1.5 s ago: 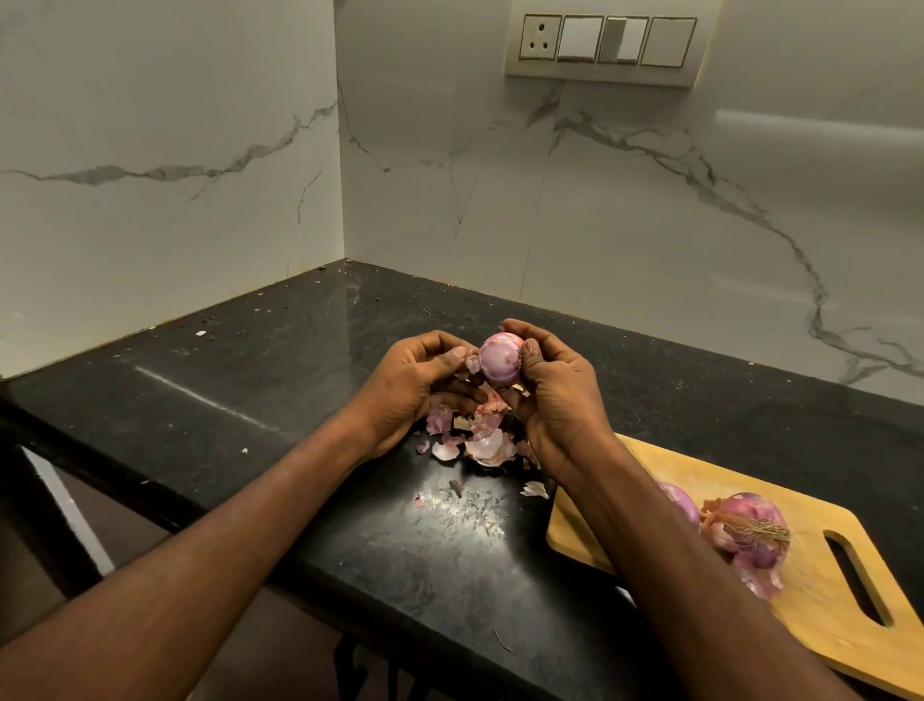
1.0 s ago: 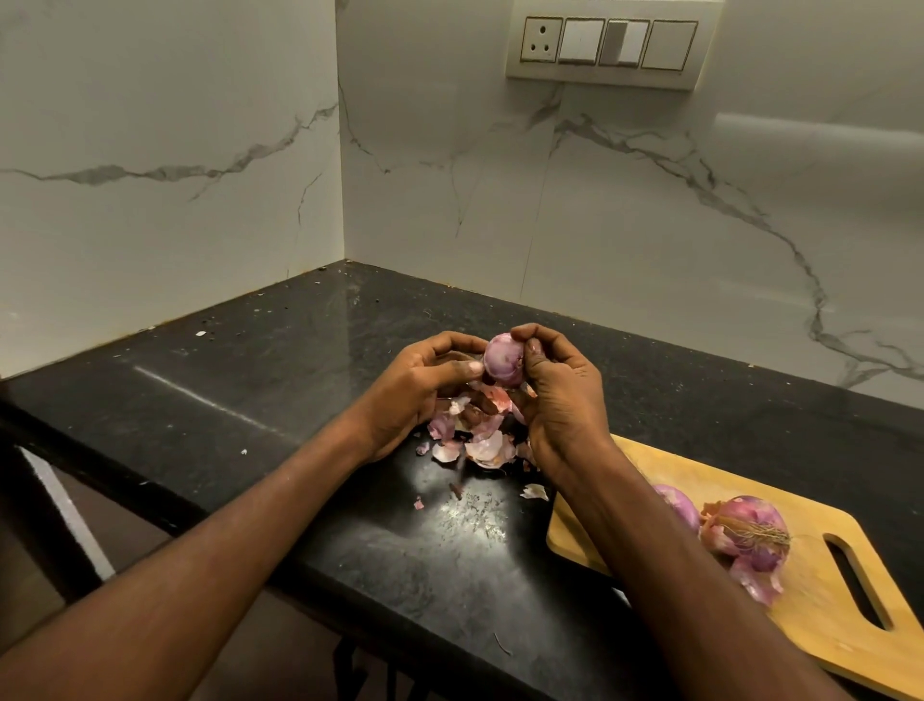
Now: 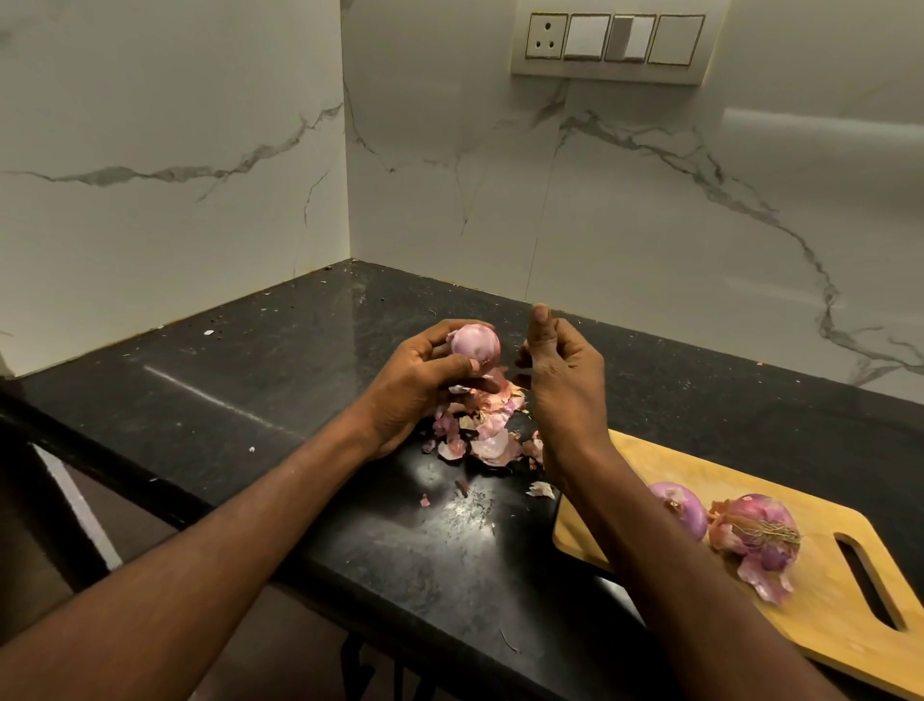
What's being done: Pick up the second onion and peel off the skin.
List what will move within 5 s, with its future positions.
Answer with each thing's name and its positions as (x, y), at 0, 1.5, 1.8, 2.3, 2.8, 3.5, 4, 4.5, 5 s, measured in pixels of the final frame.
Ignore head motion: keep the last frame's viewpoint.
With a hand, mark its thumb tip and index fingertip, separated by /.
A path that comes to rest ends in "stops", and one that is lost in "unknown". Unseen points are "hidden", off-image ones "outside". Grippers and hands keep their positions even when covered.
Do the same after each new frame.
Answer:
small red onion: (475, 347) (452, 368) (452, 370) (443, 365) (443, 369) (435, 367) stops
left hand: (477, 366)/(488, 336) (449, 347)/(479, 354) (452, 347)/(480, 360) (441, 337)/(468, 355) (441, 339)/(461, 361) (433, 335)/(454, 368) stops
right hand: (532, 318)/(516, 339) (463, 384)/(474, 367) (464, 387)/(475, 376) (458, 372)/(463, 356) (460, 373)/(463, 355) (447, 383)/(458, 358) (439, 385)/(465, 376) (446, 374)/(448, 358) (451, 382)/(456, 375)

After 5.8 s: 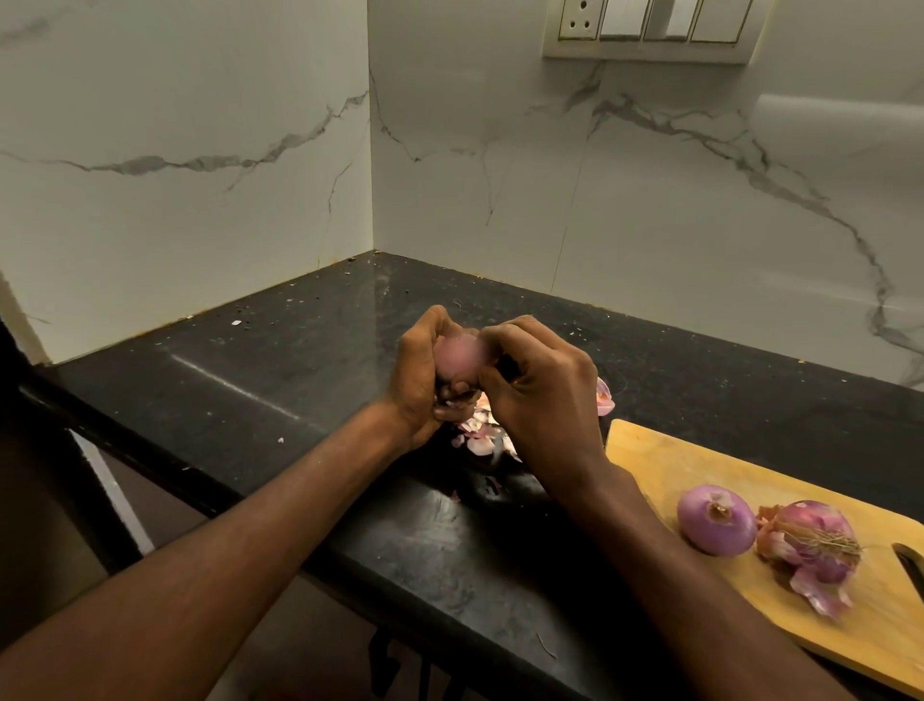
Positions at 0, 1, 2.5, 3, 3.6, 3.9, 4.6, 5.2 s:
small red onion: (461, 357) (474, 352) (487, 351) (496, 351) (480, 344) (485, 343) (489, 345) (499, 349)
left hand: (457, 326)/(475, 368) (478, 302)/(497, 367) (481, 315)/(499, 364) (492, 309)/(513, 372) (467, 308)/(510, 354) (465, 303)/(505, 349) (474, 306)/(520, 359) (479, 307)/(528, 347)
right hand: (481, 365)/(481, 351) (506, 356)/(508, 349) (499, 355)/(501, 342) (514, 348)/(510, 342) (505, 356)/(502, 326) (507, 355)/(507, 346) (507, 358)/(513, 336) (514, 367)/(518, 355)

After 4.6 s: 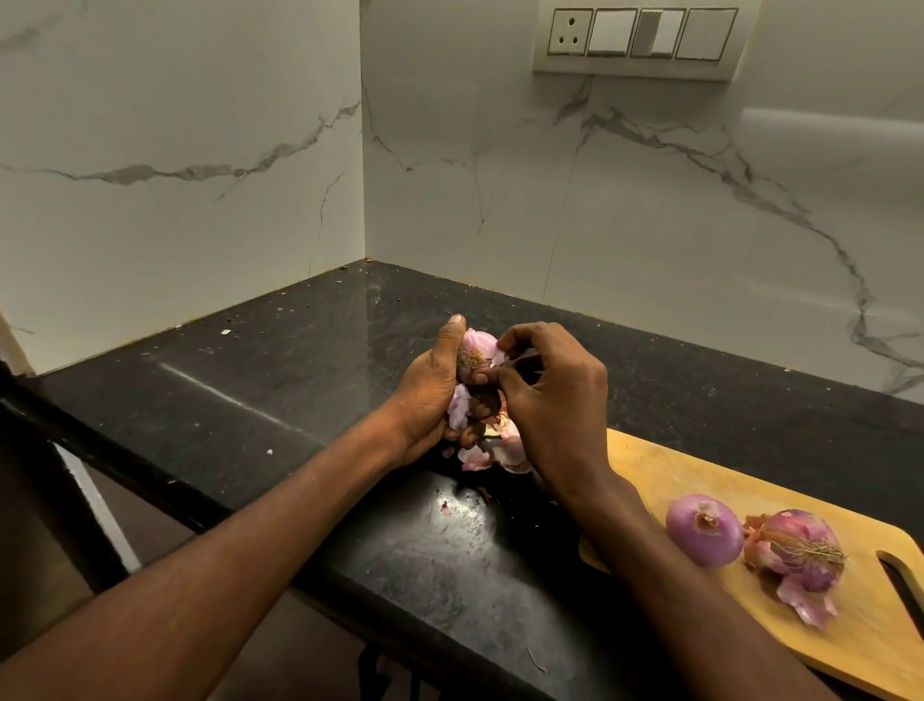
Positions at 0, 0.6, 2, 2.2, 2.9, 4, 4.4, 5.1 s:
left hand: (465, 316)/(510, 368) (469, 317)/(518, 356) (480, 334)/(521, 368) (489, 337)/(517, 368) (481, 337)/(511, 348) (484, 335)/(501, 346) (465, 334)/(503, 353) (478, 333)/(509, 352)
right hand: (498, 367)/(503, 346) (505, 376)/(509, 364) (507, 369)/(507, 357) (513, 375)/(509, 371) (496, 367)/(501, 342) (521, 361)/(503, 332) (498, 378)/(499, 358) (498, 378)/(487, 339)

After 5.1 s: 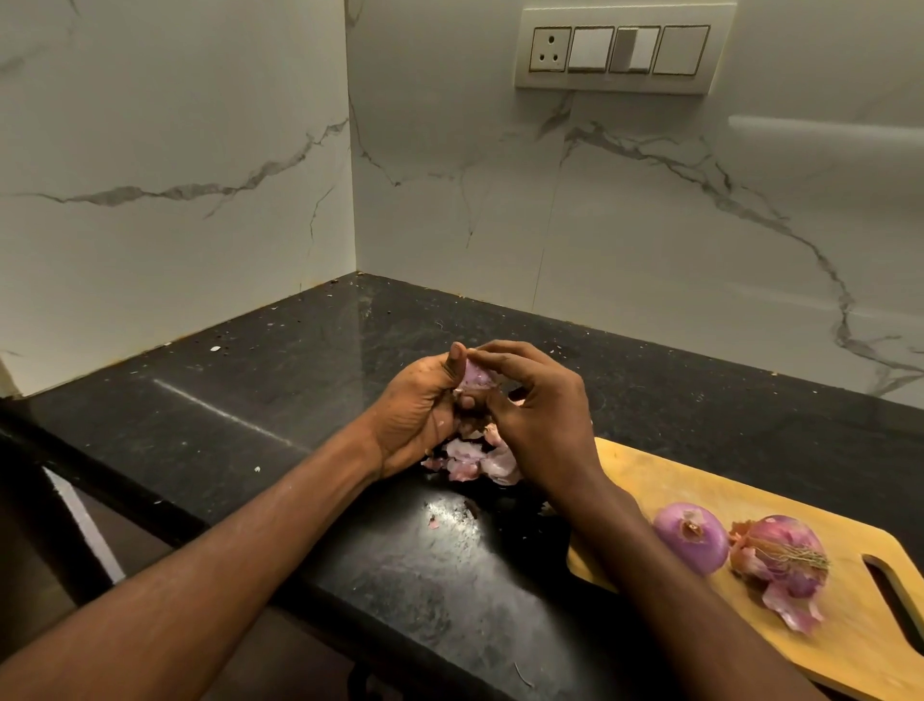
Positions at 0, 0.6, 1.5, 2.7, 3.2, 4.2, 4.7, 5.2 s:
left hand: (463, 346)/(496, 364) (461, 350)/(493, 368) (470, 343)/(489, 372) (476, 362)/(472, 368) (459, 351)/(486, 363) (471, 365)/(493, 359) (478, 378)/(491, 363) (480, 377)/(486, 365)
right hand: (485, 390)/(473, 352) (481, 395)/(481, 363) (483, 388)/(485, 356) (491, 379)/(486, 368) (495, 385)/(489, 350) (492, 401)/(487, 361) (501, 408)/(488, 388) (503, 409)/(482, 375)

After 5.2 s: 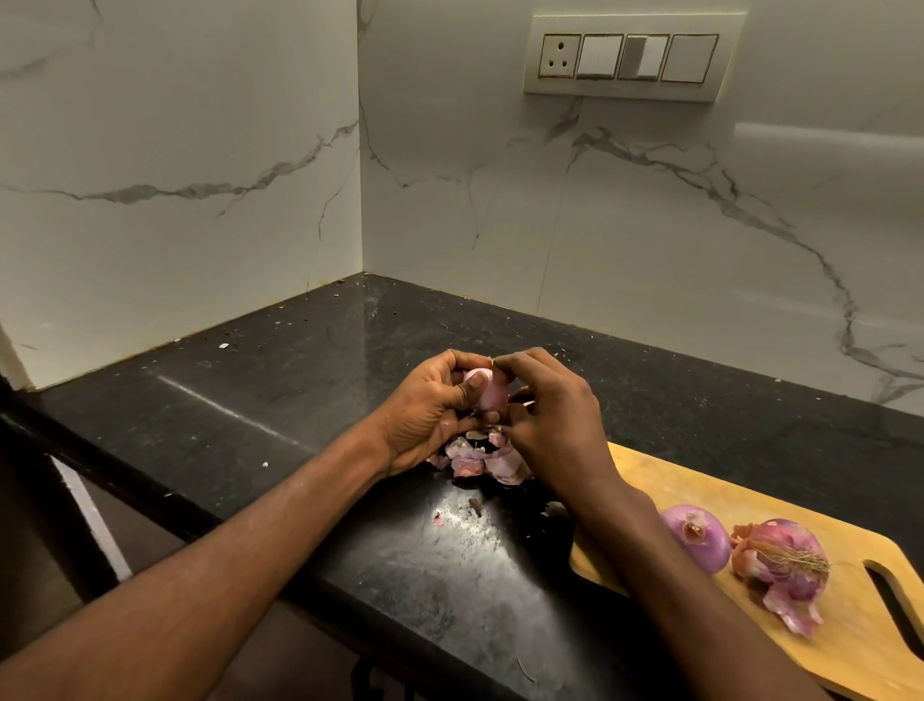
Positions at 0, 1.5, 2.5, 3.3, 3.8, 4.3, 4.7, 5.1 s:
small red onion: (487, 390) (484, 385) (480, 389) (480, 394) (476, 383) (467, 385) stops
left hand: (486, 377)/(492, 366) (486, 358)/(493, 369) (478, 345)/(505, 379) (478, 346)/(501, 382) (457, 345)/(491, 368) (467, 356)/(493, 363) (476, 366)/(492, 374) (477, 361)/(495, 371)
right hand: (508, 410)/(488, 375) (489, 401)/(488, 355) (493, 400)/(485, 370) (498, 396)/(479, 370) (528, 380)/(506, 357) (472, 402)/(475, 361) (475, 409)/(471, 389) (471, 402)/(486, 388)

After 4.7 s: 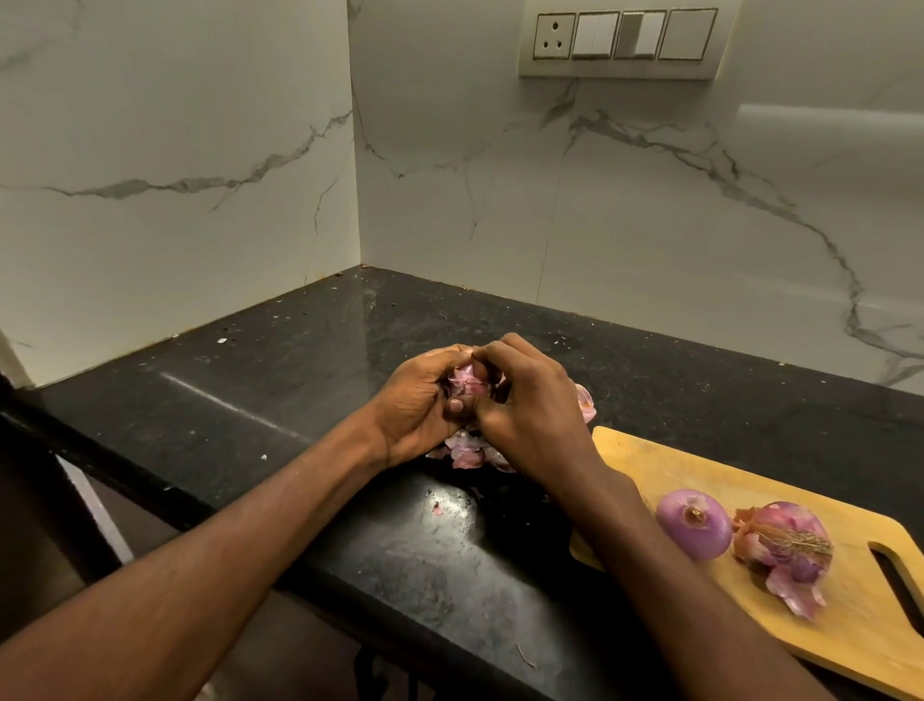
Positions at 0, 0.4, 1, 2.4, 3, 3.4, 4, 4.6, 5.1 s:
small red onion: (465, 384) (462, 378) (469, 379) (479, 373) (484, 368) (478, 369) (474, 366) (472, 372) (480, 369)
left hand: (473, 355)/(490, 363) (475, 350)/(493, 359) (470, 343)/(480, 355) (476, 352)/(502, 356) (482, 353)/(490, 362) (468, 348)/(484, 361) (463, 336)/(502, 359) (467, 342)/(499, 368) (473, 339)/(505, 363)
right hand: (473, 398)/(468, 378) (469, 391)/(483, 376) (484, 392)/(482, 369) (491, 387)/(485, 361) (493, 378)/(490, 357) (503, 375)/(494, 356) (477, 384)/(484, 346) (478, 391)/(482, 376) (476, 384)/(480, 353)

